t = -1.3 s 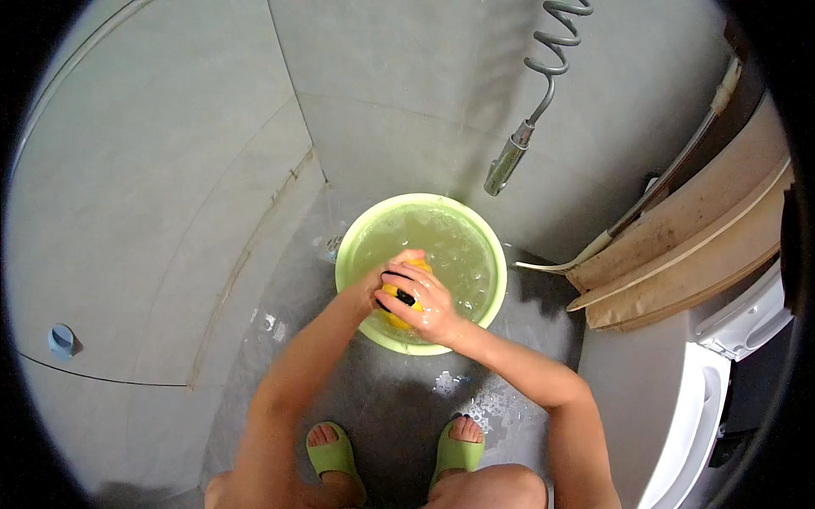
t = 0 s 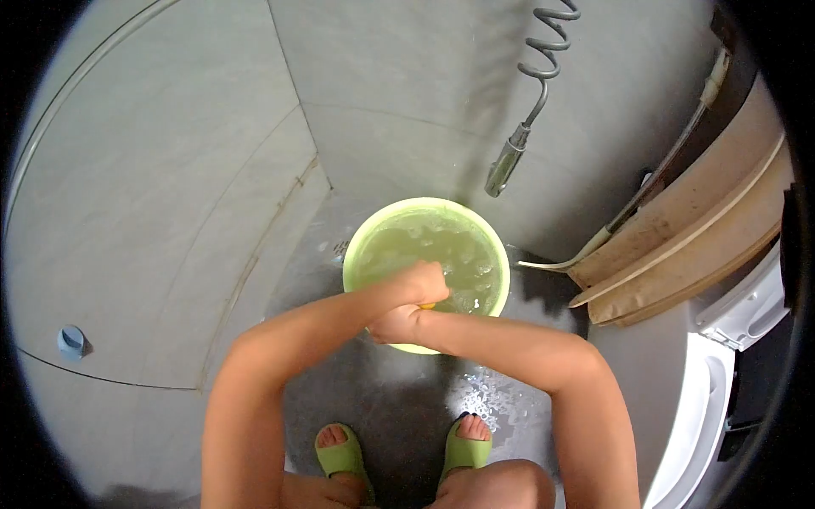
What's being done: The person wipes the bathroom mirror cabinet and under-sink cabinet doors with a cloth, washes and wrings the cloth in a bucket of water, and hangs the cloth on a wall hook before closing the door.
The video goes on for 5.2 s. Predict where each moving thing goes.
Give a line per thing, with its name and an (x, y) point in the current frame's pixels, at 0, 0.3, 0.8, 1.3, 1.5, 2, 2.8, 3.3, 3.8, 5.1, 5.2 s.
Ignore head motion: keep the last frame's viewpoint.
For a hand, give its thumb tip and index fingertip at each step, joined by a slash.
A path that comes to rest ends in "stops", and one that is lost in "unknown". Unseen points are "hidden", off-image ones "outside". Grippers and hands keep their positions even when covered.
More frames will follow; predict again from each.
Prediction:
yellow cloth with black trim: (427, 305) (413, 291) (388, 263) (388, 254) (347, 270) (381, 311) (393, 287) (331, 208) hidden hidden hidden
left hand: (441, 292)/(434, 288) (427, 293)/(423, 291) (395, 229)/(401, 260) (351, 242)/(387, 236) (342, 225)/(360, 230) (418, 285)/(409, 299) (419, 270)/(413, 275) (314, 225)/(311, 198) unknown
right hand: (388, 325)/(382, 315) (356, 319)/(363, 321) (357, 314)/(349, 312) (384, 245)/(380, 222) (334, 261)/(321, 249) (358, 353)/(357, 353) (365, 328)/(359, 320) (340, 204)/(336, 153) unknown

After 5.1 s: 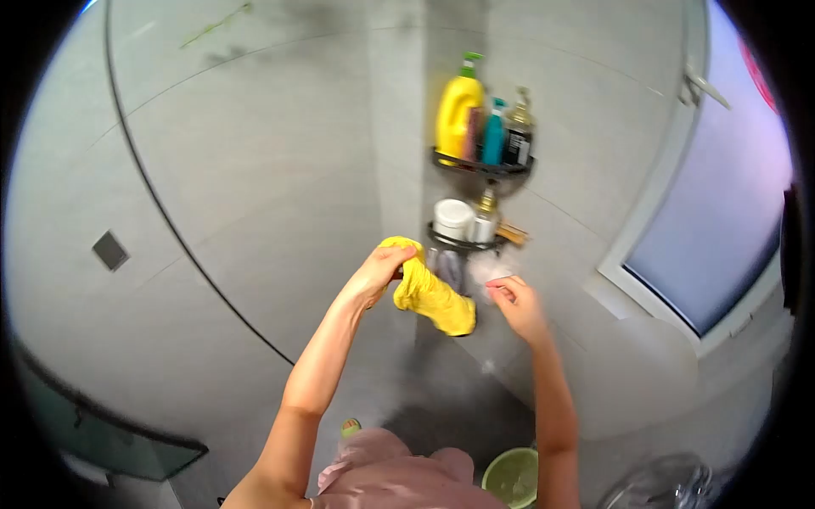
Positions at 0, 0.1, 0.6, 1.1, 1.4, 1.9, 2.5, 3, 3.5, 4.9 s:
yellow cloth with black trim: (428, 290) (373, 278) (236, 298) (199, 280) (198, 304) (167, 270) (125, 308) (114, 281) hidden (24, 305)
left hand: (410, 246)/(416, 259) (370, 244)/(377, 256) (217, 250)/(208, 253) (171, 254)/(172, 252) (167, 284)/(167, 288) (136, 253)/(133, 232) (92, 294)/(91, 281) (79, 275)/(78, 262) unknown
right hand: (492, 290)/(492, 282) (436, 273)/(435, 258) (243, 258)/(236, 269) (195, 254)/(195, 252) (192, 270)/(194, 261) (139, 227)/(143, 231) (105, 264)/(101, 257) (97, 240)/(90, 233) unknown

